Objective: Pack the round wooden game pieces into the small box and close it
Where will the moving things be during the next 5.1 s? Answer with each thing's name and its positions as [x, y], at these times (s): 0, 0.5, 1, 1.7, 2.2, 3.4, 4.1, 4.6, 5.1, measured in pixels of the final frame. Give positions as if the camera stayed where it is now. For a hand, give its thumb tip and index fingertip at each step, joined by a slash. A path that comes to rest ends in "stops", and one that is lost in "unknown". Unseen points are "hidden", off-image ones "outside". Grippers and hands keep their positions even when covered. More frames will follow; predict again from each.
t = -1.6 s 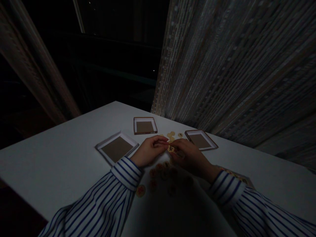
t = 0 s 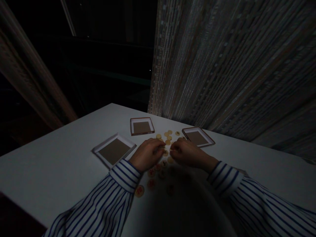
round wooden piece with black character: hidden hidden hidden [175, 146] [175, 149] [177, 152] [174, 156] [177, 157] [177, 157]
left hand: [163, 150]/[166, 146] [174, 163]/[175, 157] [174, 163]/[176, 157] [175, 146]/[174, 142] [174, 146]/[175, 143] [168, 141]/[169, 140] [161, 137]/[161, 135] [163, 140]/[164, 137] [166, 143]/[167, 141]
right hand: [171, 152]/[172, 152] [184, 155]/[182, 157] [185, 156]/[182, 157] [184, 152]/[181, 153] [184, 152]/[180, 151] [177, 156]/[173, 149] [172, 161]/[171, 157] [178, 155]/[176, 151] [192, 148]/[187, 146]

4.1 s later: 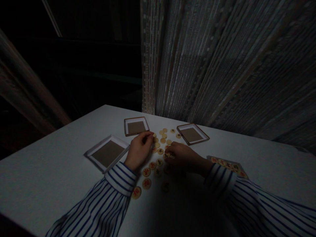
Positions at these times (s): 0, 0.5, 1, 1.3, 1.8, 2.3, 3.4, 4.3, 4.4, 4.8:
left hand: [153, 136]/[154, 134] [156, 138]/[157, 136] [159, 142]/[161, 139] [160, 143]/[162, 141] [161, 144]/[164, 143] stops
right hand: [166, 159]/[166, 155] [172, 153]/[170, 148] [185, 144]/[181, 143] [185, 146]/[182, 146] [181, 146]/[183, 146] [182, 145]/[183, 147] [181, 141]/[177, 140] [182, 144]/[178, 138] stops

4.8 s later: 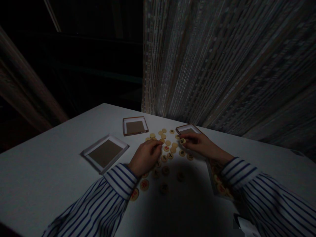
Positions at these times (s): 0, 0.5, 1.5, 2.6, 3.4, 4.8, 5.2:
round wooden piece with red character: hidden hidden hidden hidden [175, 147] [177, 139] [174, 137]
left hand: [161, 146]/[164, 145] [161, 146]/[164, 145] [161, 146]/[164, 145] [161, 147]/[164, 145] [161, 147]/[164, 145] [166, 140]/[169, 137] [171, 143]/[172, 136]
right hand: [183, 145]/[178, 138] [185, 146]/[180, 140] [184, 147]/[183, 147] [181, 147]/[177, 145] [178, 147]/[174, 146] [177, 140]/[175, 140] [175, 138]/[173, 139]

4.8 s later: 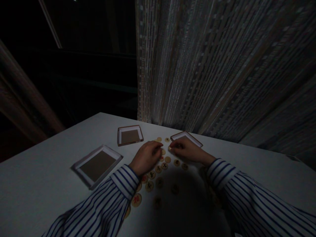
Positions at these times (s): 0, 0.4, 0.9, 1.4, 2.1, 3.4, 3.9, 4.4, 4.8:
round wooden piece with red character: hidden hidden hidden hidden hidden [156, 147] [156, 150] [161, 155] [171, 164]
left hand: [160, 150]/[163, 147] [164, 154]/[166, 146] [166, 153]/[166, 147] [166, 153]/[165, 148] [167, 155]/[166, 149] [159, 145]/[153, 145] [155, 146]/[154, 147] [160, 154]/[162, 152] [172, 164]/[173, 155]
right hand: [170, 149]/[169, 149] [168, 148]/[167, 149] [167, 147]/[166, 152] [166, 149]/[166, 150] [167, 150]/[166, 150] [167, 152]/[165, 153] [170, 155]/[168, 157] [176, 161]/[173, 162] [187, 167]/[182, 168]

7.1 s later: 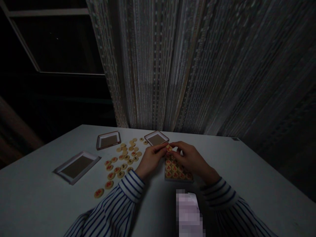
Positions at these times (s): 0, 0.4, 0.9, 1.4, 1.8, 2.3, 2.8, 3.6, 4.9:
round wooden piece with red character: [169, 149] [172, 148] [171, 151] [171, 151] [176, 151] [178, 153] [179, 156] [180, 157] hidden
left hand: [169, 149]/[171, 144] [170, 148]/[170, 145] [169, 151]/[170, 148] [169, 152]/[171, 150] [164, 154]/[167, 153] stops
right hand: [171, 152]/[167, 145] [173, 152]/[169, 144] [172, 153]/[168, 148] [173, 155]/[169, 149] [177, 153]/[174, 147] [180, 156]/[177, 152] [181, 157]/[179, 156] [181, 158]/[179, 159] [181, 159]/[177, 159]

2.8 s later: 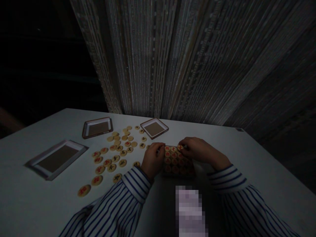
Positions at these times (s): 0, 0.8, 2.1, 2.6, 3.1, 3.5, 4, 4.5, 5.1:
right hand: [183, 149]/[179, 148] [182, 150]/[180, 150] [183, 151]/[178, 150] [183, 152]/[175, 149] [183, 151]/[178, 150] [183, 151]/[178, 150] [183, 151]/[178, 149] [183, 151]/[178, 149] [186, 142]/[180, 139]

